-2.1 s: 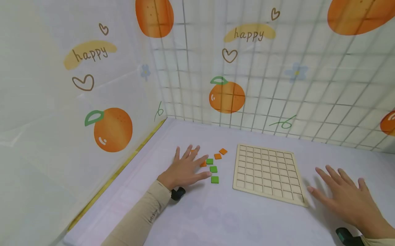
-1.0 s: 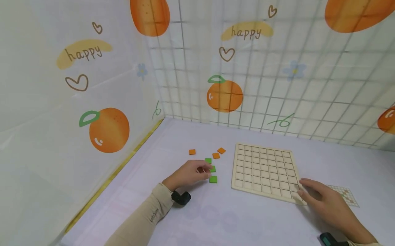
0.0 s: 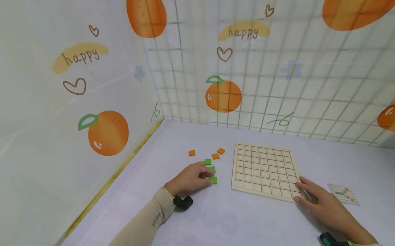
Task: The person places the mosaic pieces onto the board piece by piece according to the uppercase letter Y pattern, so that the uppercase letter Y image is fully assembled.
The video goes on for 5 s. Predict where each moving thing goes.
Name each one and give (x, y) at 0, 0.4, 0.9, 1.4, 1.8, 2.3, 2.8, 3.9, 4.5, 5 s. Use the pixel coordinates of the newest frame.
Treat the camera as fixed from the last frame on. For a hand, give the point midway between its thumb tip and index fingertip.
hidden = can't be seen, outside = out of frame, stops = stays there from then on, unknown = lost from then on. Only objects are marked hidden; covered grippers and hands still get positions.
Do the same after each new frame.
green square mosaic tile: (214, 180) (214, 180) (214, 180) (213, 181) (214, 181) (214, 179) (216, 179) (243, 176) (258, 177) (261, 176)
left hand: (212, 180) (211, 180) (211, 181) (210, 180) (212, 180) (212, 177) (215, 176) (240, 175) (257, 177) (260, 176)

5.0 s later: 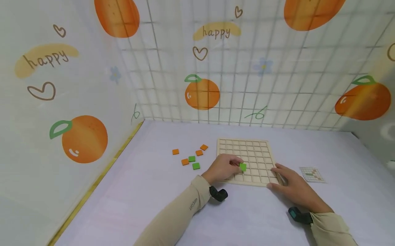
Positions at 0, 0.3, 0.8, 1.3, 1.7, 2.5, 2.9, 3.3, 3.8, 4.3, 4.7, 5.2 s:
left hand: (241, 167) (243, 167) (244, 169) (245, 169) (245, 169) (244, 169) (245, 170) (244, 168) (223, 161) (198, 155) (193, 162) (195, 164)

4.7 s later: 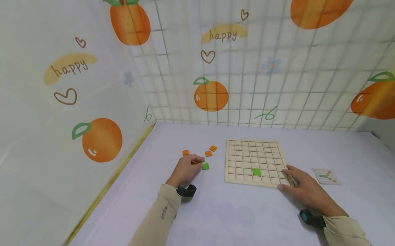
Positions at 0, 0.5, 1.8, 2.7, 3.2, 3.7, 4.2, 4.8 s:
green square mosaic tile: (206, 166) (206, 166) (211, 163) (238, 158) (248, 159) (253, 161) (254, 163) (255, 164)
left hand: (202, 162) (204, 165) (211, 162) (237, 159) (248, 158) (252, 158) (252, 159) (254, 161)

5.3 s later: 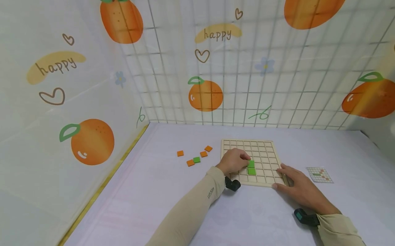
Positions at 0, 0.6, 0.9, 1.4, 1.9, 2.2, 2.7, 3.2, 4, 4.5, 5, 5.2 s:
left hand: (249, 162) (248, 162) (248, 162) (248, 162) (246, 158) (232, 154) (207, 146) (194, 147) (197, 158) stops

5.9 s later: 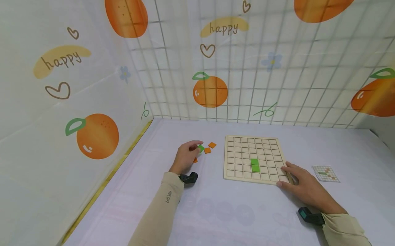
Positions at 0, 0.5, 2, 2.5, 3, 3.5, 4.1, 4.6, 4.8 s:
green square mosaic tile: (201, 148) (206, 148) (223, 154) (238, 151) (245, 153) (251, 153) (254, 154) stops
left hand: (200, 146) (204, 146) (222, 154) (237, 152) (244, 154) (248, 152) stops

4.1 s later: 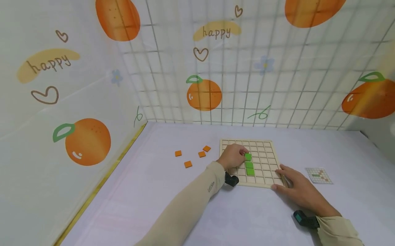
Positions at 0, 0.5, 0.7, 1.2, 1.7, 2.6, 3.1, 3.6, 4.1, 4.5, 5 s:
left hand: (245, 156) (245, 156) (245, 156) (245, 156) (246, 157) (246, 154) (228, 154) (198, 151) (186, 159) (188, 163) (188, 164)

